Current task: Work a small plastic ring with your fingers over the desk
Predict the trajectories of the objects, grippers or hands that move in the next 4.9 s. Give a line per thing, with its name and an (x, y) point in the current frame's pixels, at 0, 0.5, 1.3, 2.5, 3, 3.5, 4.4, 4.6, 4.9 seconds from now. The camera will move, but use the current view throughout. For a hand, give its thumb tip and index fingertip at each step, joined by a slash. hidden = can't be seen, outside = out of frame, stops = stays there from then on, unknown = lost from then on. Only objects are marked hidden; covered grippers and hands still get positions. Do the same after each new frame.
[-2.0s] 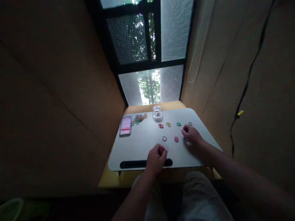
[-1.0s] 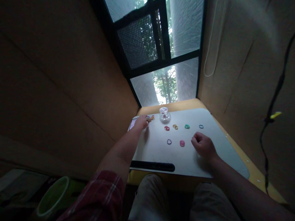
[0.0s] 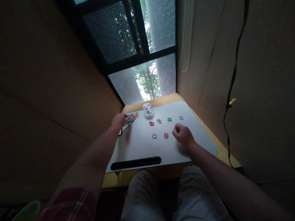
small blue-purple ring: hidden hidden (132, 133) (140, 138) (154, 143) (156, 145) (157, 146) stops
left hand: (129, 118)/(128, 118) (133, 135)/(133, 136) (134, 134)/(135, 135) (141, 139)/(142, 140) (153, 145)/(156, 149) (154, 144)/(157, 149) (156, 148)/(159, 149) (157, 149)/(160, 150) (156, 148)/(157, 150)
right hand: (174, 130)/(176, 133) (173, 132)/(175, 134) (173, 132)/(174, 135) (169, 135)/(171, 138) (154, 147)/(152, 144) (157, 146)/(156, 147) (157, 147)/(157, 146) (157, 147)/(158, 148) (158, 147)/(160, 150)

